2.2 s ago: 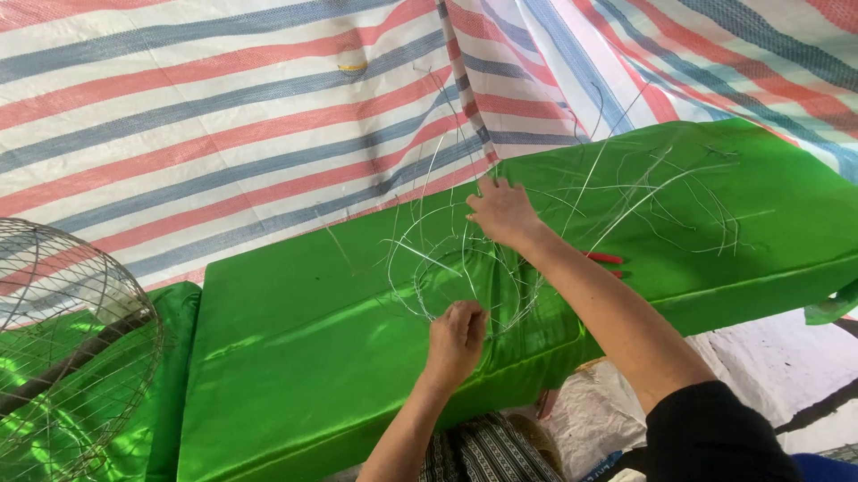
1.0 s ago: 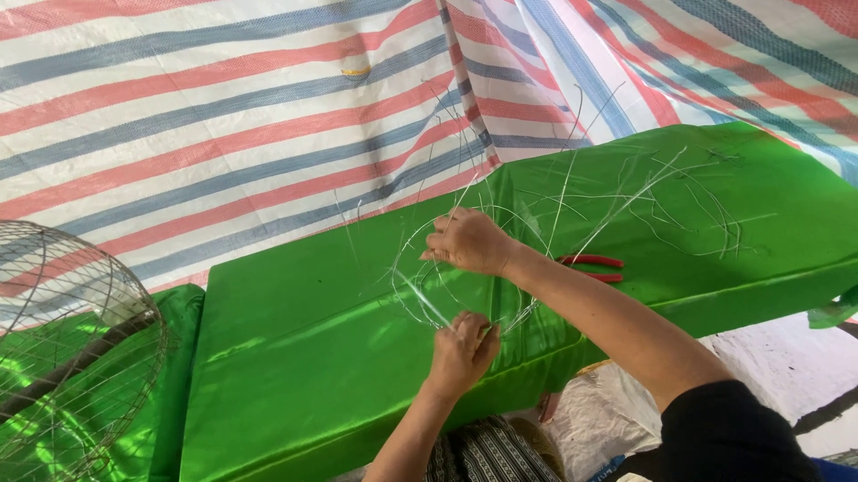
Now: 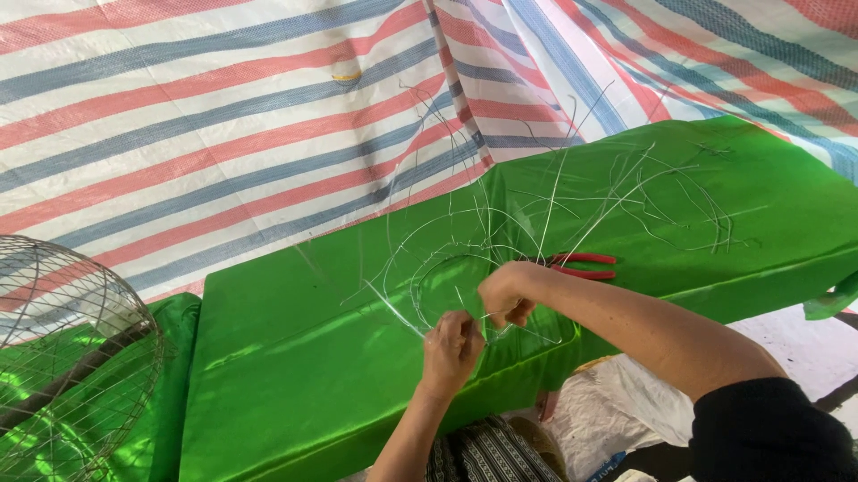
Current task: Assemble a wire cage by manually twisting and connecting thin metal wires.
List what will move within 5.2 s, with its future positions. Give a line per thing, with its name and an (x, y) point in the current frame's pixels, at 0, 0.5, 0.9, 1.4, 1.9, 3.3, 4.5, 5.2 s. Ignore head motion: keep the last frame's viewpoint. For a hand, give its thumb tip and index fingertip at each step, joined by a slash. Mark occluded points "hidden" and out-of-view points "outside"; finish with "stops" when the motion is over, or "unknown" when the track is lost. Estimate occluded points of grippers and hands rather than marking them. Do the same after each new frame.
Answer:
left hand: (476, 325)/(472, 323) (473, 328)/(465, 303) (475, 325)/(466, 300) (473, 327)/(466, 306) (475, 323)/(477, 313) (482, 314)/(486, 304) (493, 325)/(483, 307) (503, 319)/(490, 303)
right hand: (500, 327)/(518, 326) (484, 320)/(517, 298) (470, 293)/(468, 288) (482, 318)/(503, 324) (495, 284)/(479, 263) (551, 351)/(525, 356) (442, 216)/(422, 234) (461, 299)/(445, 282)

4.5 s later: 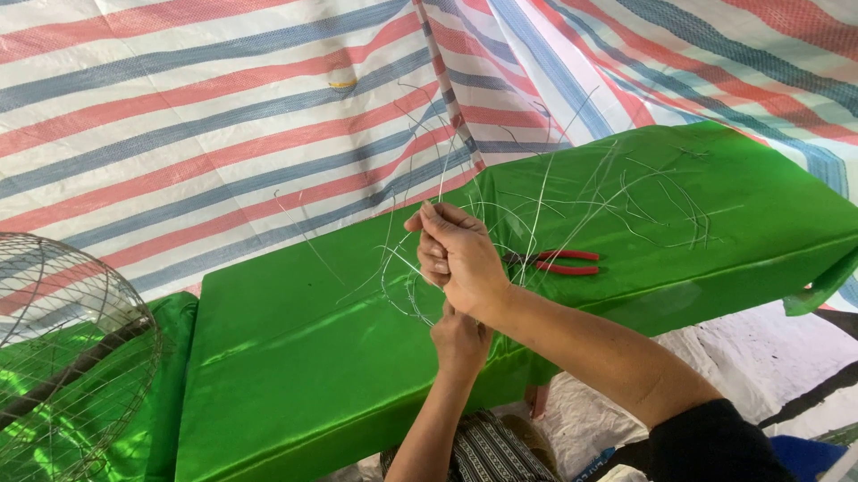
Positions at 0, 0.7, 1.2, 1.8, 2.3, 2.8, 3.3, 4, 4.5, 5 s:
left hand: (482, 317)/(473, 300) (490, 310)/(479, 296) (490, 312)/(475, 289) (479, 315)/(478, 301) (475, 312)/(478, 305) (509, 333)/(457, 303) (476, 316)/(476, 307) (473, 311)/(476, 304) (473, 309)/(472, 308) (477, 306)/(473, 321)
right hand: (428, 205)/(410, 222) (447, 285)/(433, 270) (480, 302)/(478, 305) (483, 304)/(470, 302) (485, 302)/(472, 301) (474, 307)/(463, 305) (484, 302)/(486, 303) (489, 294)/(484, 293) (490, 344)/(491, 319) (469, 342)/(476, 333)

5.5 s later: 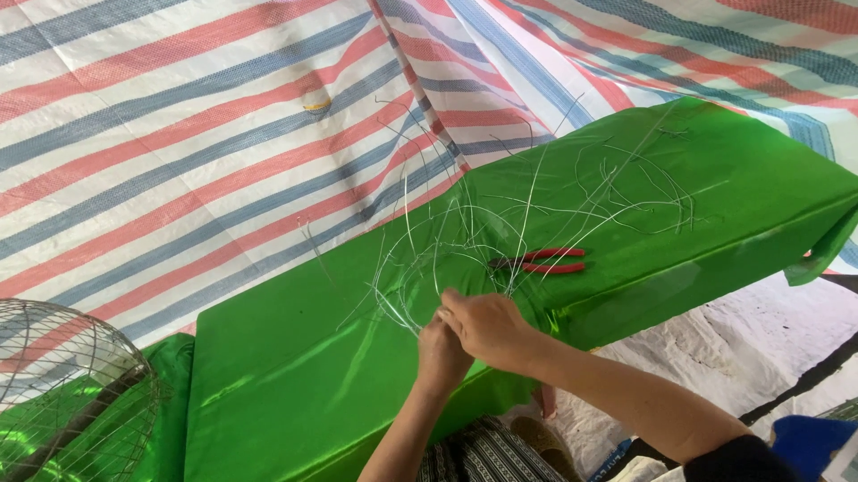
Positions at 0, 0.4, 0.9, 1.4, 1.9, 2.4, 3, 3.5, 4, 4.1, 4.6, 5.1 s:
partly woven silver wire cage: (445, 261) (446, 259) (444, 258) (448, 260) (443, 262) (442, 259) (442, 261) (444, 258) (440, 263) (439, 264) (430, 264) (425, 265)
left hand: (468, 322)/(469, 325) (473, 322)/(475, 313) (480, 313)/(474, 320) (478, 317)/(478, 312) (470, 313)/(476, 314) (465, 304)/(470, 312) (471, 305)/(472, 310) (454, 306)/(461, 318) (432, 306)/(442, 316) (430, 308)/(440, 319) (430, 307)/(426, 288) (423, 334)/(434, 342)
right hand: (446, 316)/(442, 310) (445, 302)/(438, 294) (426, 282)/(420, 291) (427, 264)/(424, 286) (421, 273)/(406, 281) (416, 261)/(401, 231) (404, 260)/(390, 239) (455, 296)/(455, 297) (456, 313)/(443, 306) (456, 317)/(446, 311) (447, 317)/(439, 308) (383, 298)/(381, 290)

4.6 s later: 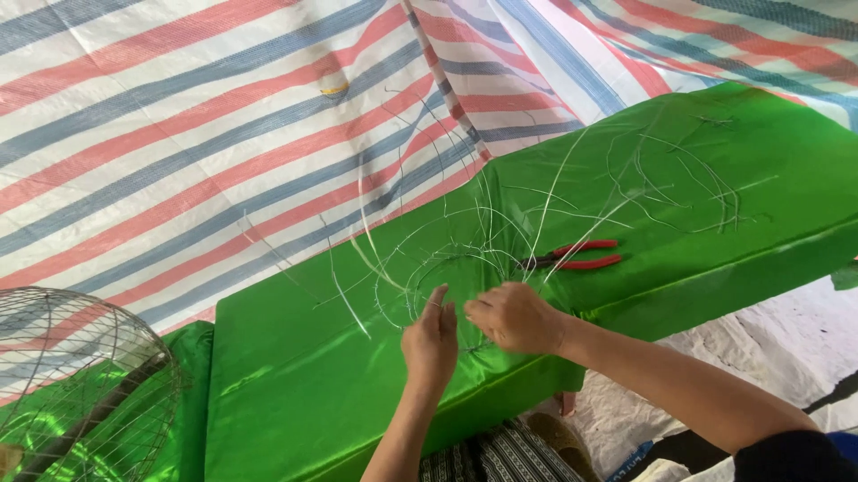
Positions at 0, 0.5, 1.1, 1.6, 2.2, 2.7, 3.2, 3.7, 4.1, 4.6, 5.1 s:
left hand: (453, 308)/(448, 288) (445, 334)/(455, 343) (452, 315)/(455, 332) (458, 311)/(464, 335) (463, 313)/(460, 327) (443, 313)/(445, 318) (442, 325)/(435, 334) (446, 320)/(428, 333) (432, 316)/(426, 339) (434, 319)/(420, 337) (393, 340)/(393, 329)
right hand: (471, 319)/(461, 309) (405, 299)/(404, 291) (398, 316)/(382, 317) (418, 243)/(403, 242) (423, 261)/(413, 228) (513, 328)/(510, 310) (487, 322)/(488, 314) (478, 309)/(490, 315) (462, 320)/(485, 314) (462, 320)/(487, 313) (466, 309)/(486, 304)

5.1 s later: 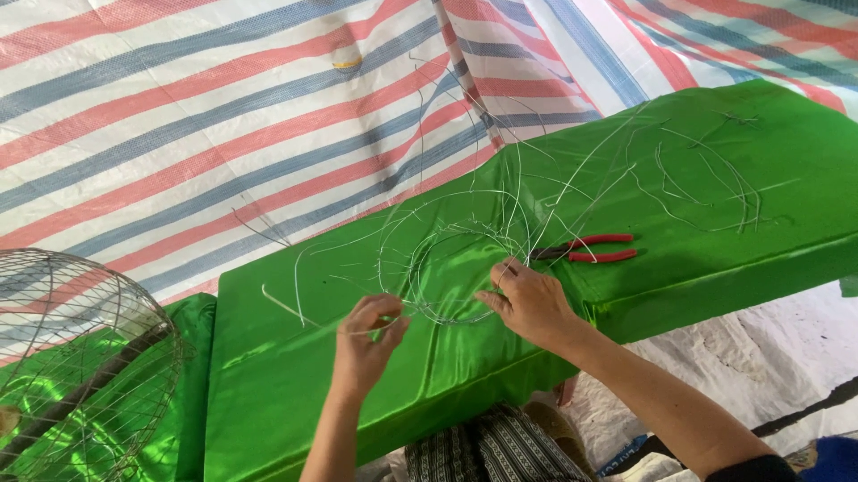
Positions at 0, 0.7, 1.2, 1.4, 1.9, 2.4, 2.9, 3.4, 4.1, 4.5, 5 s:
left hand: (404, 321)/(404, 310) (441, 317)/(440, 305) (452, 310)/(450, 301) (449, 310)/(459, 308) (466, 302)/(463, 310) (463, 295)/(467, 300) (458, 294)/(469, 301) (464, 296)/(466, 308) (444, 292)/(461, 299) (446, 297)/(462, 304) (465, 297)/(473, 296)
right hand: (478, 293)/(499, 290) (497, 295)/(496, 276) (478, 381)/(442, 329) (375, 333)/(351, 262) (368, 256)/(335, 245) (394, 211)/(375, 210) (413, 158)/(406, 161) (411, 243)/(376, 224) (436, 211)/(409, 197) (418, 161)/(401, 155) (398, 171)/(378, 142)

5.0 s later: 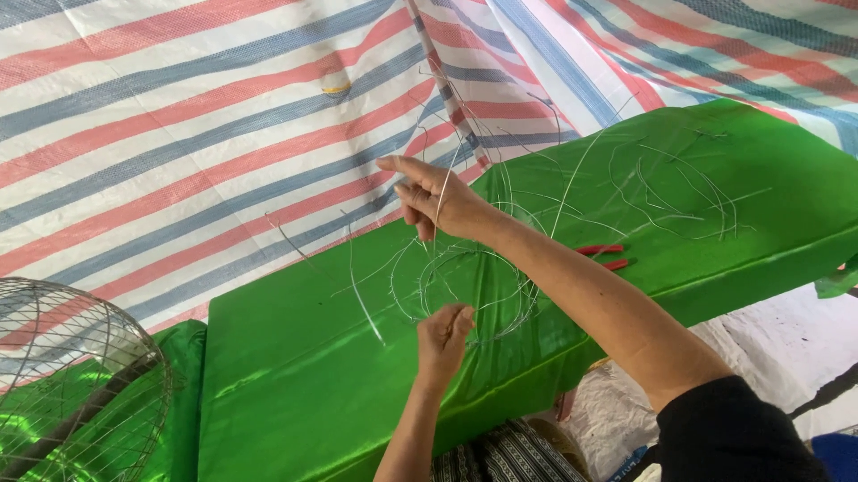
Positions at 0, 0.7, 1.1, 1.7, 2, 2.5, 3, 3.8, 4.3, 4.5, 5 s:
partly woven silver wire cage: (464, 260) (465, 259) (468, 262) (471, 265) (472, 264) (472, 265) (470, 264) (483, 263) (476, 266) (468, 247) (434, 226)
left hand: (466, 310)/(473, 310) (454, 306)/(467, 321) (448, 306)/(462, 321) (443, 309)/(456, 325) (443, 310)/(455, 325) (440, 315)/(452, 331) (439, 312)/(451, 326) (434, 359)/(430, 358) (467, 346)/(469, 338) (448, 316)/(449, 314) (401, 290)/(410, 295)
right hand: (402, 189)/(381, 162) (468, 304)/(458, 296) (475, 314)/(467, 304) (488, 322)/(466, 312) (501, 314)/(470, 311) (500, 314)/(470, 316) (506, 311)/(477, 314) (566, 363)/(554, 332) (522, 327)/(512, 319) (508, 302)/(503, 300) (482, 317)/(473, 291)

